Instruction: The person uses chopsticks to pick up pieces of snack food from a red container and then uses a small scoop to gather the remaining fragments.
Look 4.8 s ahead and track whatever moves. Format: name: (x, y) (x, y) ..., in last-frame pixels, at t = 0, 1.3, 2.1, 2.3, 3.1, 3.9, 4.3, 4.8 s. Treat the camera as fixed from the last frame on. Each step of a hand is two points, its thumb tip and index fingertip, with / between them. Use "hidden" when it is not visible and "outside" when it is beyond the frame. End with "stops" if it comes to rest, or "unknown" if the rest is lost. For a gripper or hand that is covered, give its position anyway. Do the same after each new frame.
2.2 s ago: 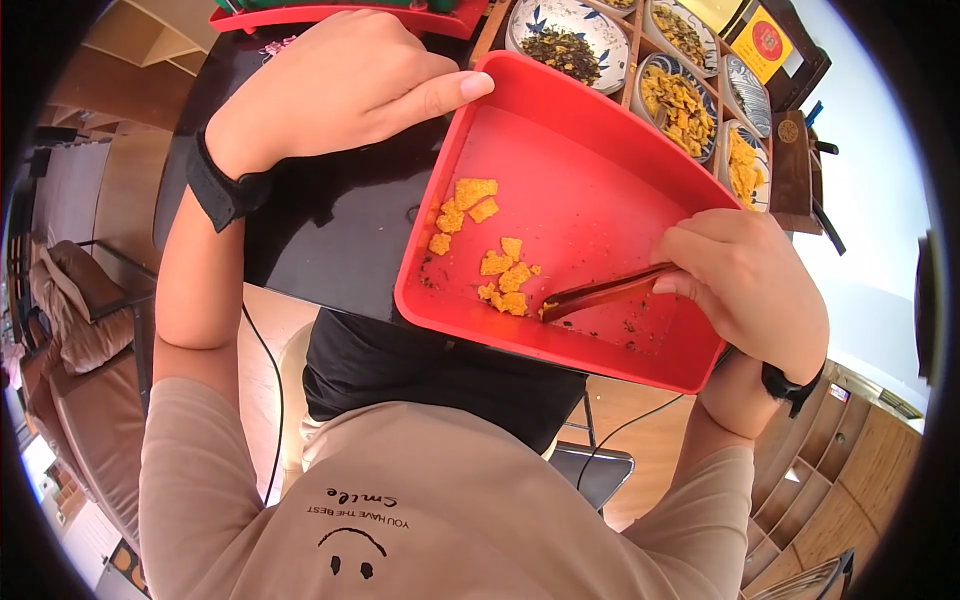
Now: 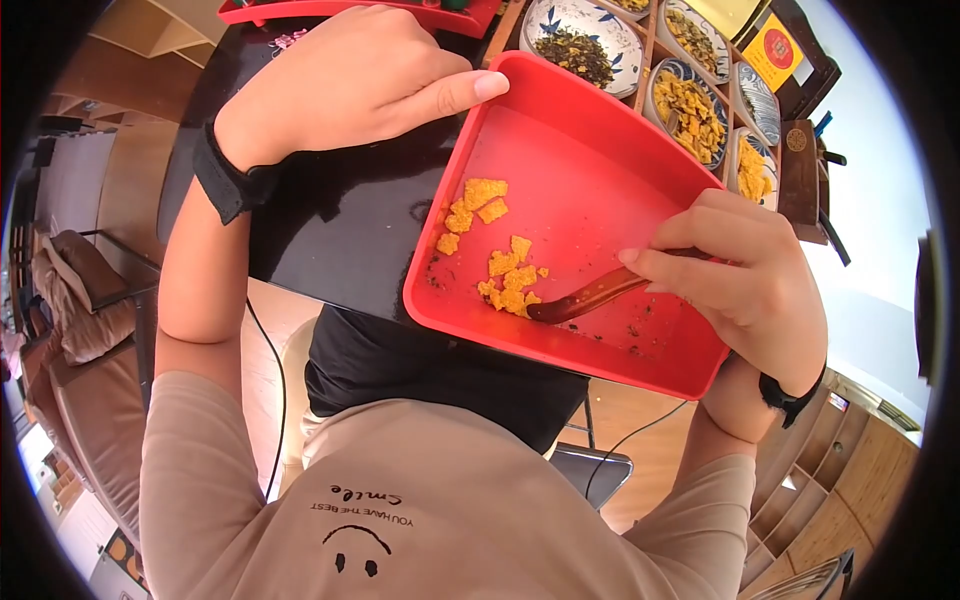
reddish-brown wooden tongs: (600, 291) (575, 295) (566, 283) (567, 287) (573, 296) (817, 195) (800, 165) (562, 228)
small yellow snack piece: hidden hidden hidden (494, 294) (501, 303) (774, 148) hidden hidden
right hand: (669, 282)/(649, 253) (636, 326)/(651, 284) (630, 311)/(639, 265) (640, 311)/(644, 270) (653, 307)/(651, 278) (854, 236)/(854, 228) (847, 220)/(846, 203) (687, 273)/(635, 200)

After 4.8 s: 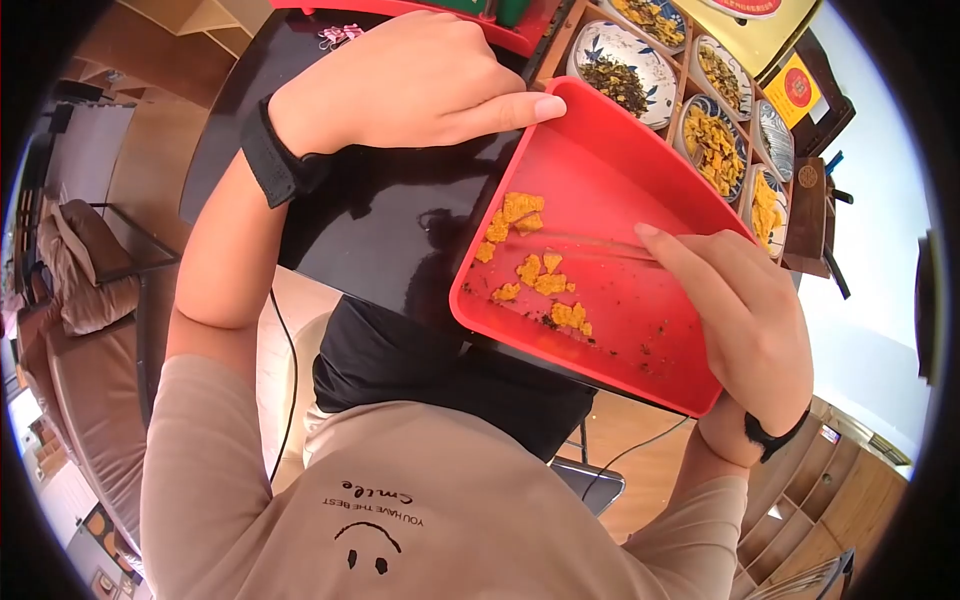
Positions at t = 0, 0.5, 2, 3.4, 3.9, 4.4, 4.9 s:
reddish-brown wooden tongs: (595, 247) (598, 265) (609, 294) (620, 286) (626, 305) stops
right hand: (703, 297)/(664, 228) (712, 311)/(682, 258) (709, 300)/(680, 270) (693, 288)/(697, 267) (686, 306)/(692, 283) (676, 307)/(685, 283) (680, 313)/(696, 295)

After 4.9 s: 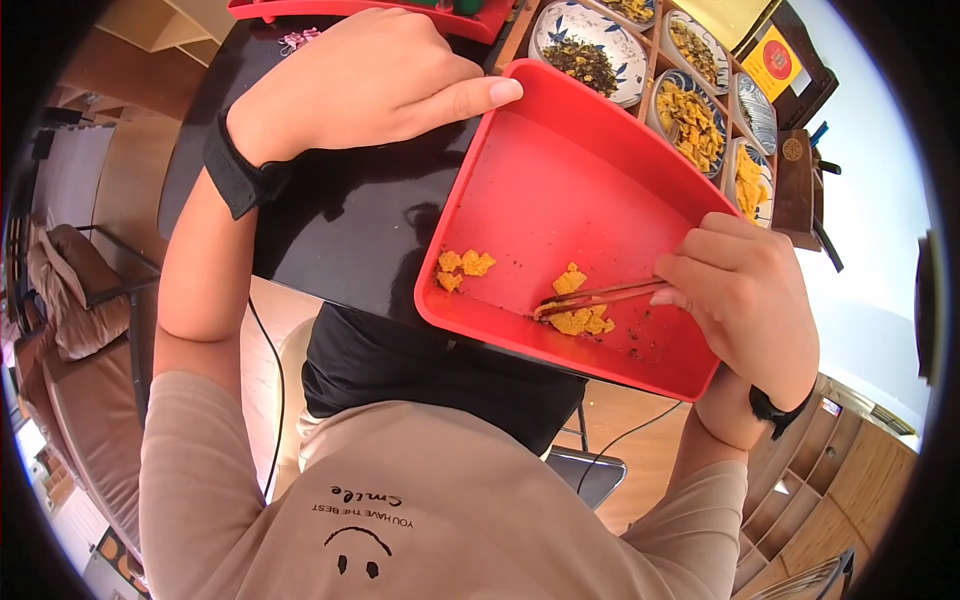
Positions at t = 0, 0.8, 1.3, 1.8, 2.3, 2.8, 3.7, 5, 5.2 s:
reddish-brown wooden tongs: (606, 295) (803, 182) (645, 253) (644, 296) (652, 308) (653, 302) (702, 278) (785, 338) (768, 329)
left hand: (505, 93)/(432, 95) (489, 88)/(423, 94) (497, 89)/(419, 89) (490, 86)/(414, 89) (493, 84)/(417, 87) (494, 82)/(414, 86) (493, 85)/(416, 88) (502, 86)/(429, 95) (500, 83)/(427, 91)
right hand: (664, 295)/(679, 275) (830, 225)/(833, 211) (690, 259)/(693, 230) (682, 302)/(683, 266) (687, 325)/(689, 284) (686, 315)/(680, 279) (739, 298)/(743, 266) (769, 354)/(751, 364) (749, 342)/(749, 357)

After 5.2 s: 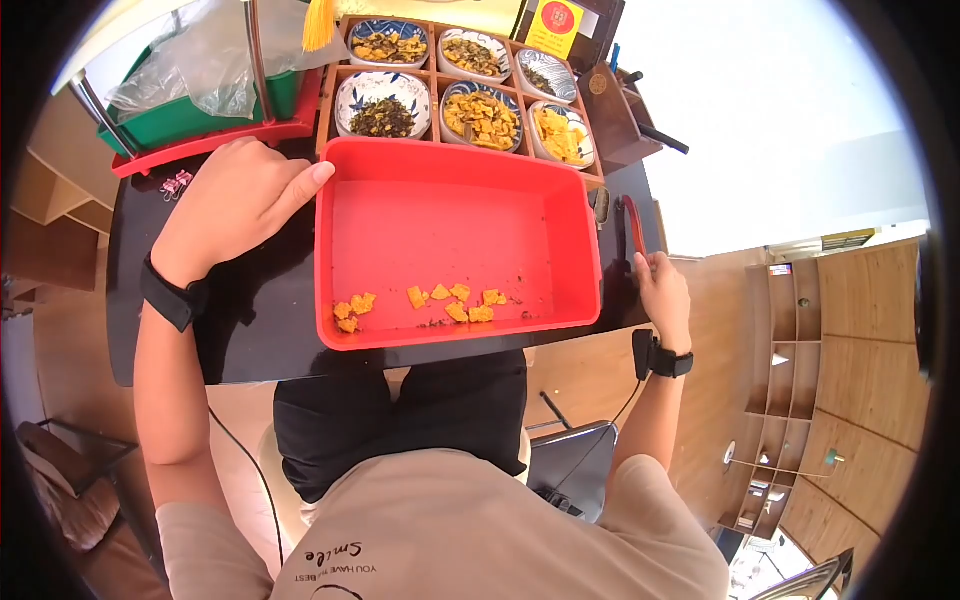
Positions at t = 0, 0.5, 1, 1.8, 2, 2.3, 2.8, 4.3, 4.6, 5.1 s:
reddish-brown wooden tongs: (636, 232) (608, 208) stops
small metal scoop with black handle: (600, 222) (600, 222) (707, 211) (553, 263) (478, 267) (393, 298) (525, 233) (461, 266) (541, 259) (471, 267)
left hand: (320, 167)/(278, 193) (323, 168)/(278, 193) (322, 174)/(284, 193) (325, 170)/(287, 193) (325, 172)/(284, 193) (327, 174)/(286, 195) (327, 175)/(295, 187) (345, 170)/(308, 176) (343, 169)/(306, 177) (349, 173)/(323, 156)
right hand: (637, 255)/(647, 267) (599, 264)/(616, 273) (717, 260)/(711, 258) (554, 223)/(574, 221) (462, 263)/(493, 244) (388, 306)/(404, 277) (541, 186)/(543, 187) (472, 254)/(475, 233) (527, 203)/(539, 207) (488, 251)/(495, 233)

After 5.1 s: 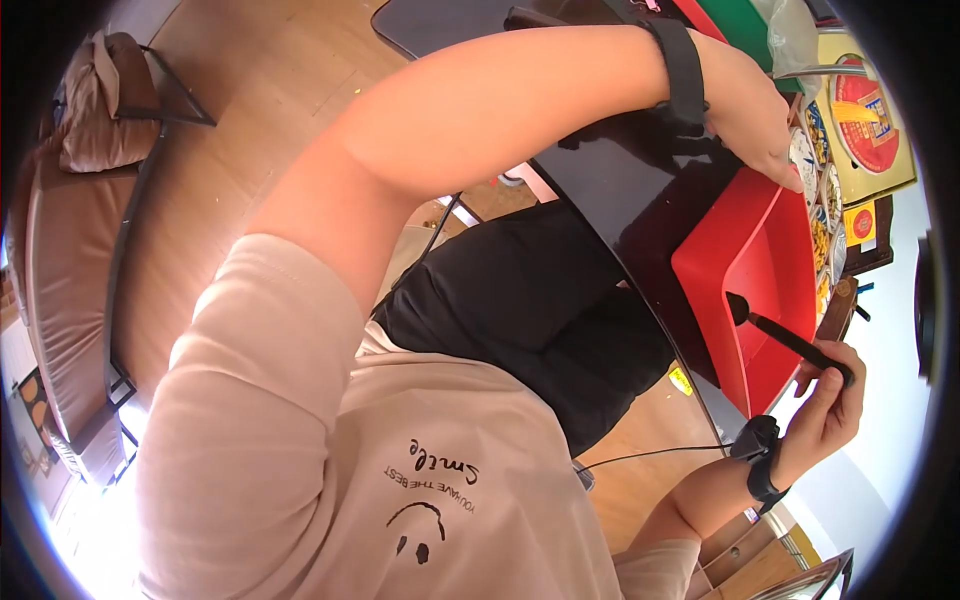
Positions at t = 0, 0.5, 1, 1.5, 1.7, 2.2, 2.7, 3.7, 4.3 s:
small metal scoop with black handle: (785, 337) (777, 355) (802, 330) (803, 351) (783, 350) (754, 316) (826, 338) (786, 350) (753, 317)
bunch of yellow snack pieces: hidden hidden (745, 289) (745, 289) (745, 289) (710, 274) (835, 289) hidden hidden
left hand: (786, 198)/(748, 143) (790, 179)/(744, 138) (775, 180)/(731, 140) (777, 176)/(734, 132) (780, 180)/(735, 139) stops
right hand: (830, 358)/(820, 343) (812, 360)/(808, 356) (813, 370)/(831, 360) (818, 383)/(827, 380) (810, 380)/(814, 374) (789, 341)/(787, 332) (846, 381)/(838, 366) (807, 390)/(815, 382) (778, 358)/(785, 349)

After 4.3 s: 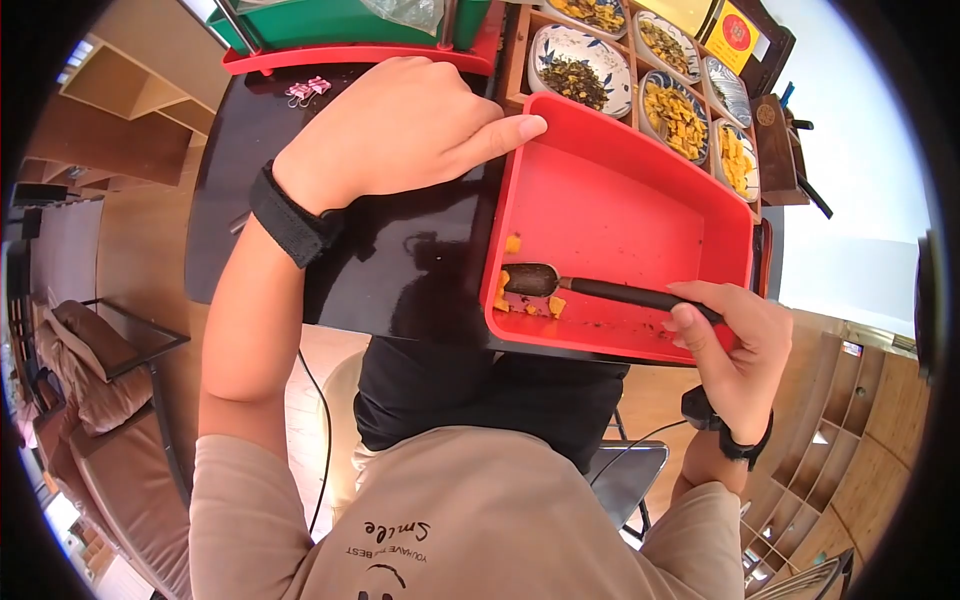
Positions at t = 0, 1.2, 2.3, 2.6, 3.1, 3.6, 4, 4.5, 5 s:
small metal scoop with black handle: (606, 289) (804, 197) (791, 191) (787, 191) (630, 286) (625, 313) (598, 294) (677, 276) (808, 213)
yellow snack fragment: (504, 279) (764, 144) hidden hidden hidden hidden hidden hidden hidden
yellow snack fragment: hidden (556, 307) (556, 307) (556, 307) (556, 307) (516, 301) (503, 295) (586, 258) hidden
right hand: (672, 309)/(677, 292) (836, 250)/(835, 238) (817, 245)/(824, 231) (823, 277)/(829, 256) (706, 329)/(710, 305) (696, 326)/(701, 315) (669, 296)/(668, 284) (755, 282)/(738, 273) (832, 265)/(836, 251)

